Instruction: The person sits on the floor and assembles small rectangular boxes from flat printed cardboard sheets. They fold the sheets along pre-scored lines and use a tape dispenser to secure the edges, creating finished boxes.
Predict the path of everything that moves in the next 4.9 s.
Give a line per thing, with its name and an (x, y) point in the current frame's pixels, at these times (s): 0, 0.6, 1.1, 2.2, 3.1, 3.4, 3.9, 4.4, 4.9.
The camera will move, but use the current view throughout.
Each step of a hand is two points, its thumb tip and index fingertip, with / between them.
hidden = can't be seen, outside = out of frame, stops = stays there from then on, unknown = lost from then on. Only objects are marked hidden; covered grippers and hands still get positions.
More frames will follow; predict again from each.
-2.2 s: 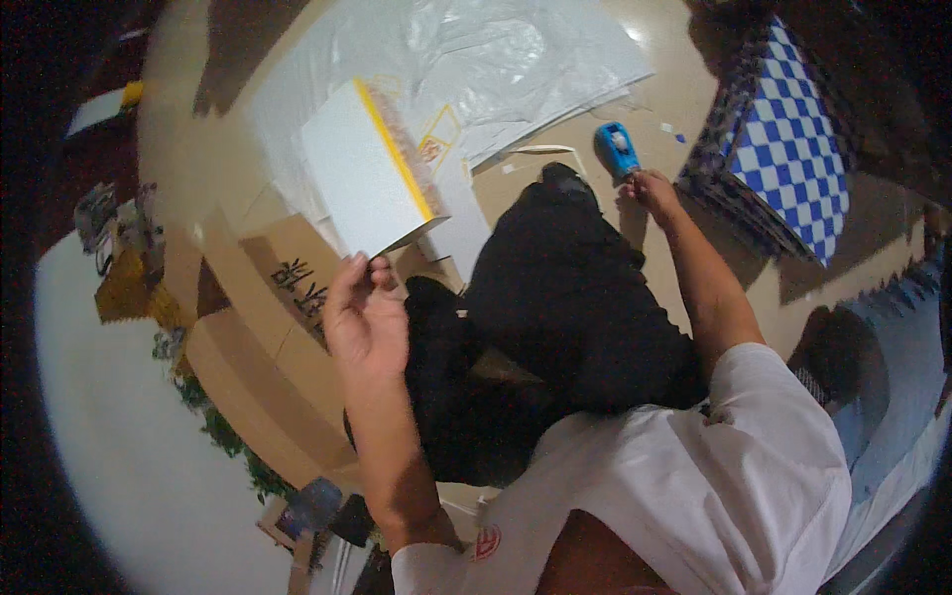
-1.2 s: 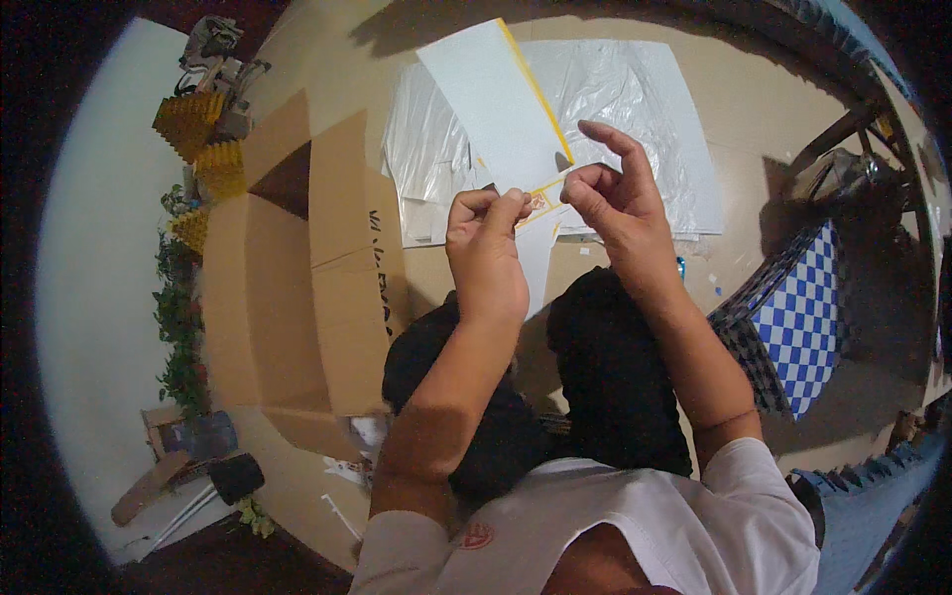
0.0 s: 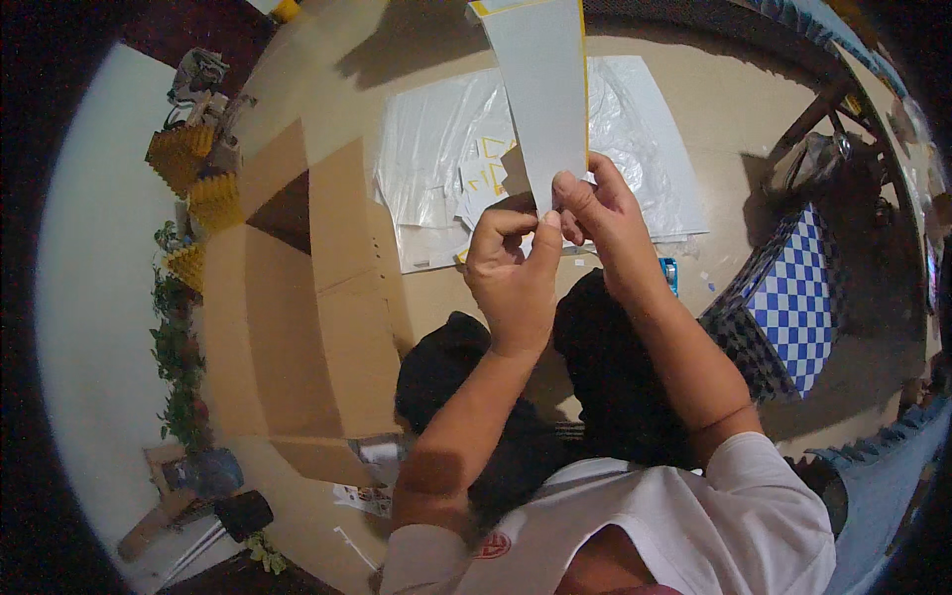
white cardboard box with yellow trim and ornate print: (541, 97) (493, 111) (518, 129) (516, 158) (510, 162) (496, 161) (505, 258) (519, 276) (519, 273)
left hand: (553, 216)/(536, 227) (520, 222)/(510, 216) (474, 217)/(494, 209) (454, 208)/(528, 197) (444, 217)/(525, 195) (432, 221)/(517, 194) (437, 229)/(402, 197) (519, 271)/(509, 261) (524, 262)/(513, 249)
right hand: (556, 178)/(560, 162) (545, 213)/(585, 138) (566, 191)/(570, 159) (538, 243)/(538, 208) (587, 194)/(570, 189) (574, 210)/(571, 189) (532, 221)/(532, 212) (535, 242)/(527, 227) (542, 249)/(538, 228)

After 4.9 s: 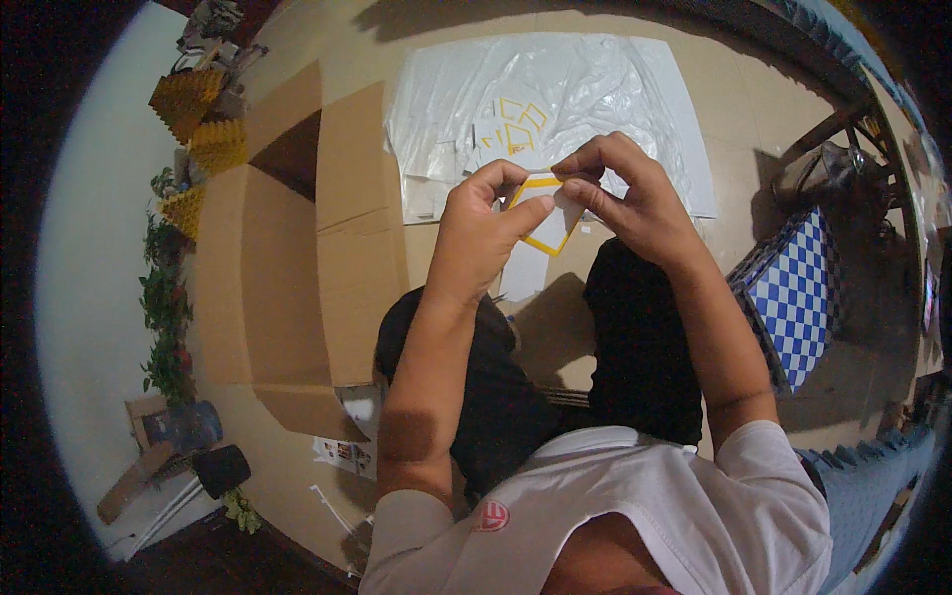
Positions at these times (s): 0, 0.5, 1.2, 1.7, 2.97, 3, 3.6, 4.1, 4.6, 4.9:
white cardboard box with yellow trim and ornate print: (546, 213) (560, 223) (566, 230) (546, 211) (530, 131) (527, 126) (547, 172) (545, 166) (553, 174) (544, 162)
left hand: (554, 202)/(542, 189) (571, 207)/(558, 173) (581, 206)/(578, 177) (558, 188)/(547, 162) (566, 195)/(566, 188) (571, 202)/(573, 195) (576, 222)/(515, 94) (583, 205)/(531, 109) (577, 204)/(558, 122) (563, 185)/(537, 112)
right hand: (572, 191)/(570, 171) (591, 187)/(583, 190) (592, 184)/(575, 188) (575, 202)/(576, 173) (635, 126)/(634, 110) (642, 118)/(638, 106) (569, 155)/(559, 122) (589, 130)/(591, 100) (583, 149)/(579, 158) (568, 158)/(569, 165)

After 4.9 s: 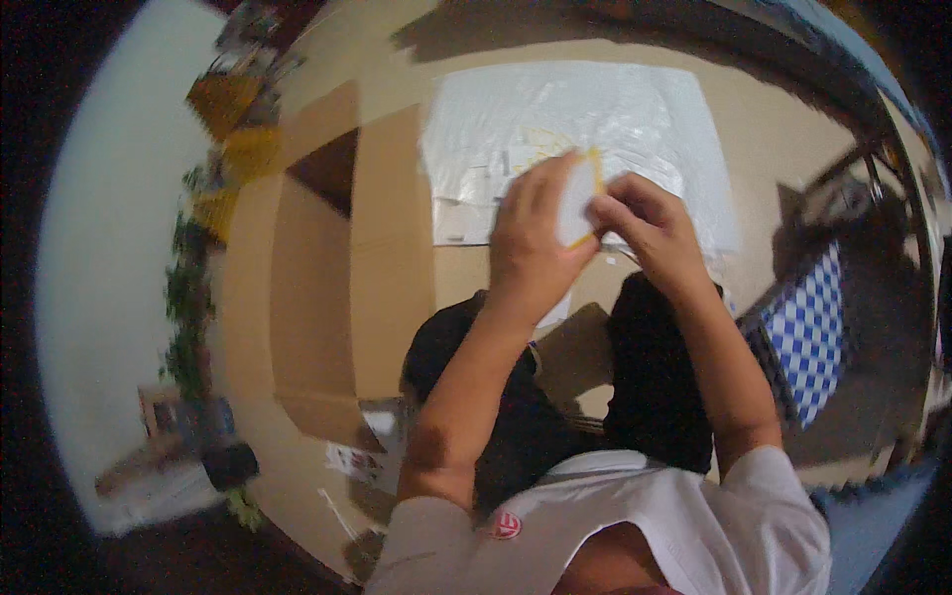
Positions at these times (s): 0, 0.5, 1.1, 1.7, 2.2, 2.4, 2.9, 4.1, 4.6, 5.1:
white cardboard box with yellow trim and ornate print: (576, 198) (416, 123) (344, 298) stops
white cardboard box sheet with yellow trim and ornate print: (527, 233) (527, 233) (527, 233) (553, 223) (537, 199) (534, 182) (509, 154) (542, 214) (507, 174) (503, 201)
left hand: (594, 225)/(575, 155) (438, 152)/(356, 156) (460, 208)/(459, 199) (506, 250)/(500, 249) (487, 211)/(486, 208) (477, 184)/(476, 180) (422, 141)/(427, 125) (532, 165)/(529, 145) (471, 131)/(469, 127) (423, 142)/(422, 142)
right hand: (601, 200)/(600, 206) (636, 176)/(622, 172) (604, 212)/(603, 214) (601, 216)/(599, 193) (589, 203)/(595, 176) (588, 180)/(594, 162) (592, 126)/(599, 121) (558, 120)/(523, 135) (534, 147)/(522, 189) (540, 209)/(553, 215)

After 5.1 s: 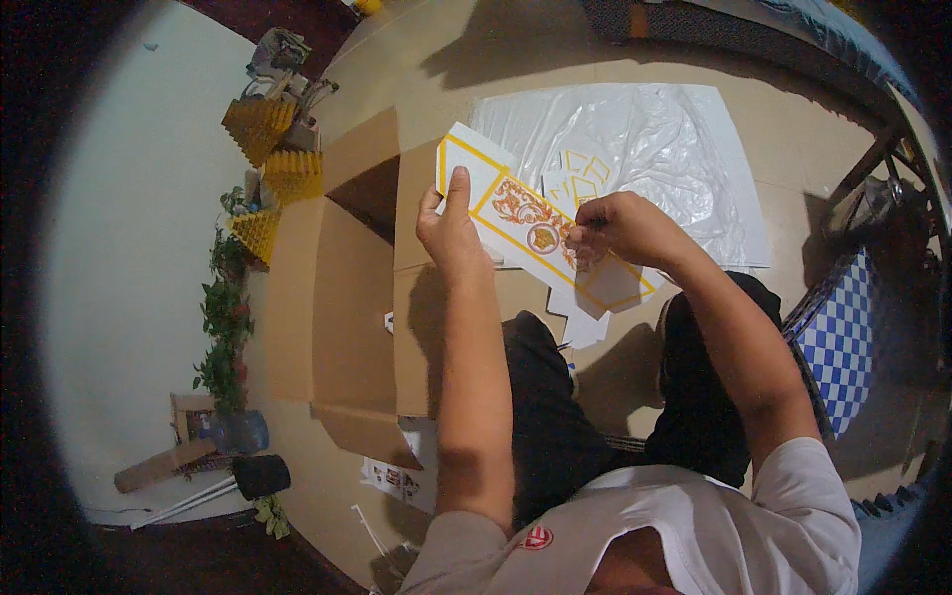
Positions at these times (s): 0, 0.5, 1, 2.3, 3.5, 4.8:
white cardboard box sheet with yellow trim and ornate print: (538, 226) (578, 260) (581, 266) (503, 150) (512, 180) (581, 130)
left hand: (461, 172)/(459, 172) (539, 181)/(538, 177) (515, 174)/(524, 163) (556, 195)/(530, 166) (520, 179)/(526, 169) (529, 166)/(519, 163)
right hand: (573, 231)/(586, 237) (583, 157)/(571, 171) (572, 162)/(560, 159) (588, 166)/(575, 178) (586, 170)/(577, 168) (604, 156)/(613, 145)

